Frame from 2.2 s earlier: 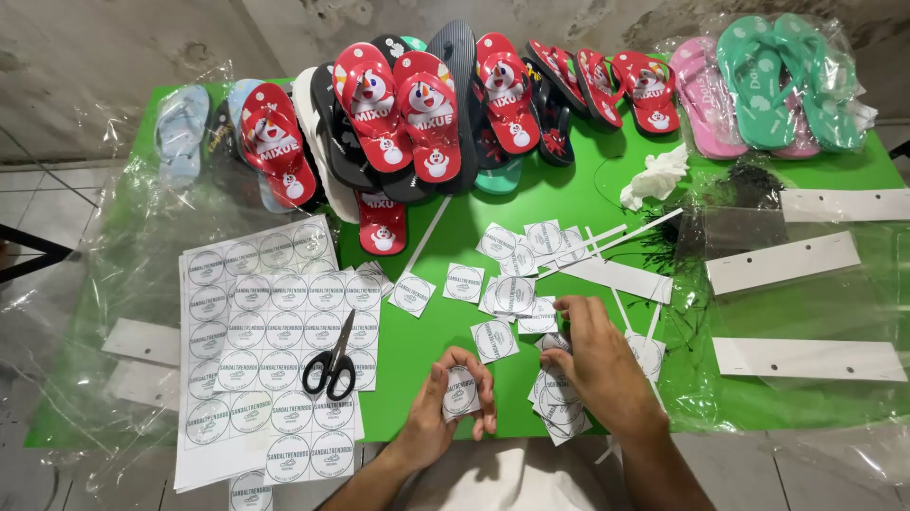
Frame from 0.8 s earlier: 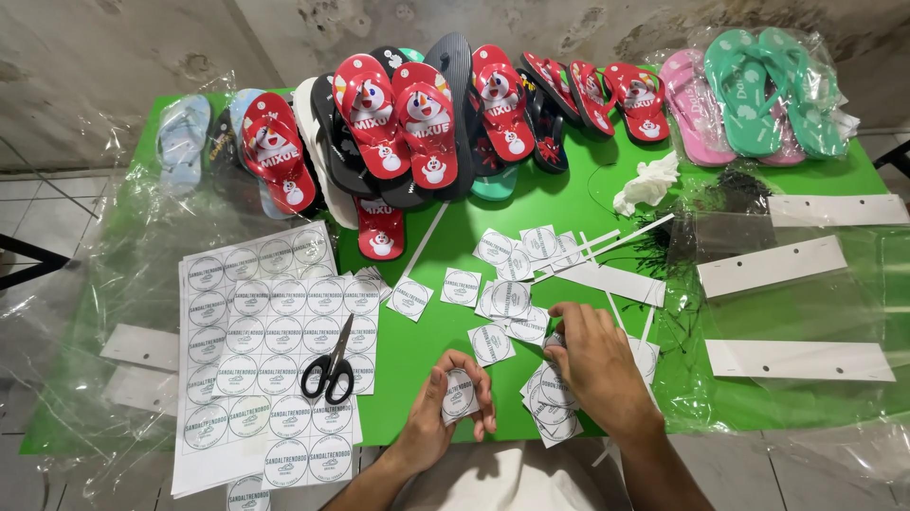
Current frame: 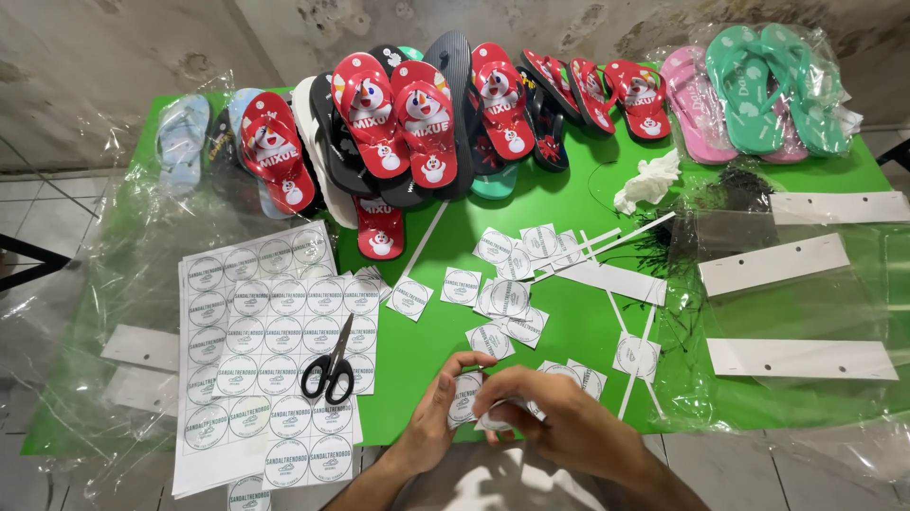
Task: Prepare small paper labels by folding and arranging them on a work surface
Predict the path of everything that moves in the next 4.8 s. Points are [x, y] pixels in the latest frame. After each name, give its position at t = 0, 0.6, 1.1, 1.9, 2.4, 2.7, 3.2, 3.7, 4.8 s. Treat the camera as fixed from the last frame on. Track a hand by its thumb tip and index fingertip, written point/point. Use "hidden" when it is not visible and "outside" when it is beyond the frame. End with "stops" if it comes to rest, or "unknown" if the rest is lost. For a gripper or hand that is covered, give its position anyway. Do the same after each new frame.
stack of paper labels: [464, 399] [464, 398] [460, 404] [446, 392] [438, 386] [439, 386] [443, 384] [452, 392] [443, 383]
square paper label: [409, 297] [409, 297] [409, 297] [409, 297] [403, 297] [409, 299] [446, 323] [453, 377] hidden
left hand: [448, 375]/[495, 366] [446, 369]/[487, 367] [438, 368]/[485, 345] [418, 358]/[457, 380] [411, 351]/[446, 369] [413, 354]/[448, 370] [414, 352]/[459, 351] [425, 356]/[470, 351] [412, 348]/[460, 347]
right hand: [490, 427]/[482, 408] [452, 414]/[459, 380] [473, 410]/[443, 386] [473, 369]/[464, 333] [401, 310]/[405, 273] [412, 314]/[398, 278] [453, 312]/[440, 288] [446, 379]/[442, 364] [505, 341]/[500, 322]

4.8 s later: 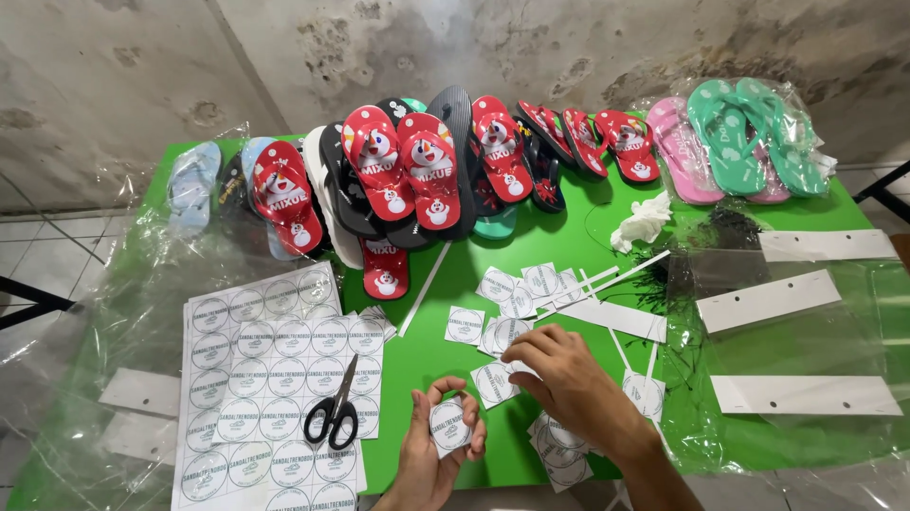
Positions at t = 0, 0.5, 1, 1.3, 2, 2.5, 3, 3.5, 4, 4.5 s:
stack of paper labels: [449, 426] [451, 424] [454, 425] [469, 434] [467, 431] [457, 428] [456, 427] stops
square paper label: [495, 383] [496, 391] [506, 415] [480, 421] hidden hidden hidden hidden hidden hidden
square paper label: [509, 335] [509, 335] [509, 335] [509, 335] [509, 335] [509, 335] [519, 344] [501, 369] [450, 411] [448, 419]
left hand: [417, 390]/[465, 388] [416, 395]/[462, 392] [421, 399]/[463, 389] [440, 402]/[487, 393] [434, 398]/[475, 379] [429, 396]/[476, 397] [434, 397]/[477, 396] [419, 393]/[473, 386] [408, 394]/[458, 373] [407, 392]/[455, 384]
right hand: [511, 382]/[505, 363] [503, 403]/[481, 370] [512, 393]/[512, 393] [493, 400]/[495, 401] [481, 441]/[486, 427] [534, 353]/[529, 334] [523, 365]/[517, 340] [529, 362]/[512, 354] [509, 441]/[471, 406] [510, 442]/[471, 413]

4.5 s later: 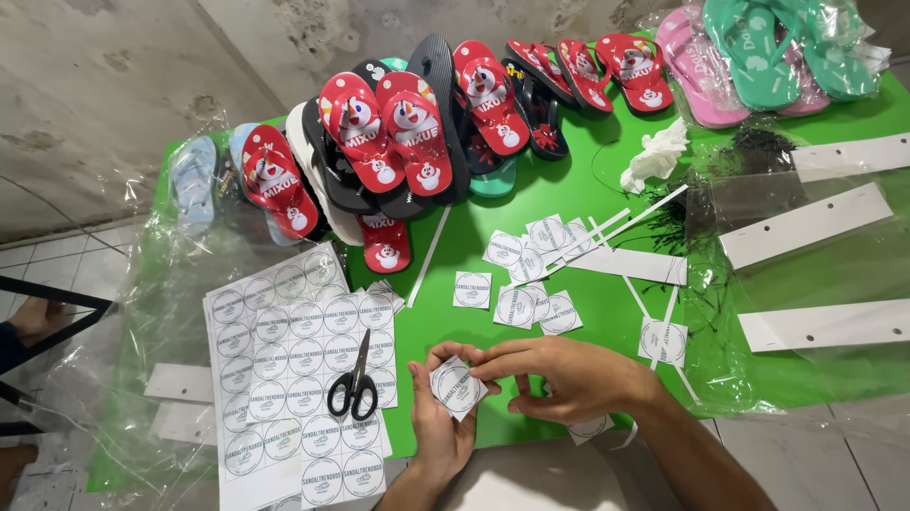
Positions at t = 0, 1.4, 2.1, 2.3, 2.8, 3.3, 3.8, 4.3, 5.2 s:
square paper label: [515, 307] [512, 306] [484, 349] [456, 375] [448, 381] [443, 384] hidden hidden hidden
square paper label: [472, 290] [472, 290] [472, 290] [472, 290] [472, 290] [472, 290] [472, 290] [472, 290] [496, 355]
left hand: [410, 364]/[459, 351] [444, 363]/[463, 374] [419, 362]/[439, 359] [415, 367]/[442, 359] [411, 369]/[451, 346] [404, 370]/[446, 357] [446, 360]/[452, 358] [434, 361]/[443, 363] [433, 363]/[441, 369]
right hand: [512, 405]/[469, 380] [525, 321]/[511, 303] [511, 361]/[490, 343] [505, 405]/[469, 374] [505, 424]/[457, 384] [501, 422]/[454, 391] [493, 398]/[466, 395] [503, 348]/[478, 302] [498, 361]/[489, 336]

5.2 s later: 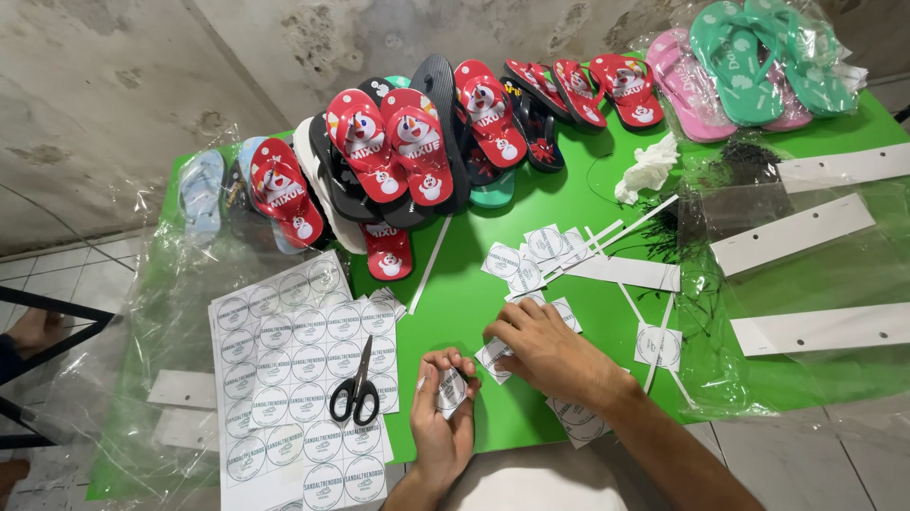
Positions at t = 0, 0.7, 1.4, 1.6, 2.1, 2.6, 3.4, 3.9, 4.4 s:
stack of paper labels: [451, 392] [469, 397] [478, 395] [472, 392] [469, 391] [467, 391] [475, 394] stops
square paper label: [496, 359] [487, 388] hidden hidden hidden hidden hidden hidden hidden
square paper label: [528, 302] [528, 302] [528, 302] [528, 302] [530, 311] [523, 319] [510, 381] [485, 395] hidden
left hand: [435, 366]/[443, 371] [445, 368]/[479, 367] [444, 368]/[480, 349] [439, 366]/[478, 360] [438, 365]/[478, 364] [437, 366]/[476, 366] [446, 366]/[482, 366] [457, 368]/[497, 357] [458, 367]/[485, 351]
right hand: [499, 364]/[489, 340] [486, 373]/[490, 371] [479, 416]/[485, 398] [498, 366]/[496, 354] [525, 331]/[530, 300] [525, 336]/[515, 312] [504, 391]/[496, 383] [490, 400]/[488, 380] [475, 414]/[484, 374]

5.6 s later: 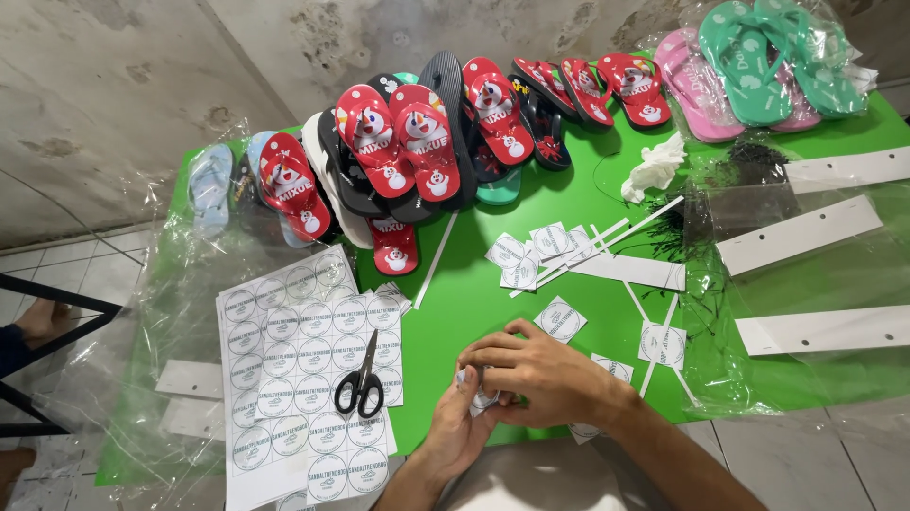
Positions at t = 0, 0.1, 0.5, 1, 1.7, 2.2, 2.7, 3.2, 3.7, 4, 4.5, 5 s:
square paper label: [560, 319] [560, 319] [556, 321] [552, 325] [540, 321] [488, 393] [483, 380] [484, 378] hidden hidden hidden hidden
left hand: [469, 368]/[492, 355] [468, 368]/[490, 354] [456, 369]/[504, 356] [447, 357]/[474, 382] [458, 357]/[481, 376] [465, 363]/[498, 370] [486, 378]/[511, 358] [476, 371]/[507, 375] [480, 373]/[499, 367] [468, 364]/[502, 366] [460, 359]/[493, 366] [457, 358]/[490, 377]
right hand: [491, 407]/[474, 388] [488, 434]/[496, 394] [554, 332]/[571, 303] [548, 342]/[559, 310] [535, 342]/[537, 319] [492, 425]/[484, 401] [488, 392]/[493, 369] [486, 382]/[484, 368] [485, 403]/[480, 371] [487, 412]/[479, 374] [534, 365]/[522, 343] [581, 397]/[565, 355]

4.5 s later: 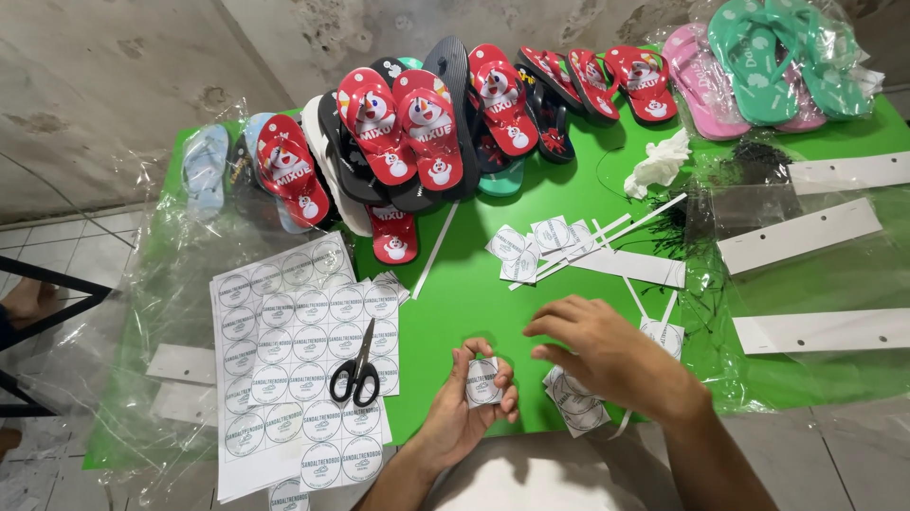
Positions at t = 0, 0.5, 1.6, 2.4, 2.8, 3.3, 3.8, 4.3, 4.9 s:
stack of paper labels: [483, 382] [482, 381] [455, 375] [461, 383] [474, 389] [472, 382] stops
square paper label: hidden [579, 359] [460, 371] [462, 378] hidden hidden hidden hidden hidden
square paper label: hidden hidden hidden hidden hidden hidden [568, 375] [566, 364] [556, 345]
left hand: [459, 350]/[492, 358] [457, 349]/[490, 369] [414, 360]/[455, 341] [423, 360]/[467, 356] [441, 366]/[486, 352] [438, 362]/[478, 333] [450, 357]/[480, 342] [448, 356]/[482, 347] [447, 355]/[484, 349]
right hand: [535, 358]/[524, 336] [580, 391]/[565, 349] [497, 383]/[467, 363] [483, 403]/[485, 399] [478, 404]/[481, 394] [483, 396]/[483, 382] [571, 362]/[558, 349] [562, 386]/[555, 368] [557, 359]/[544, 339]

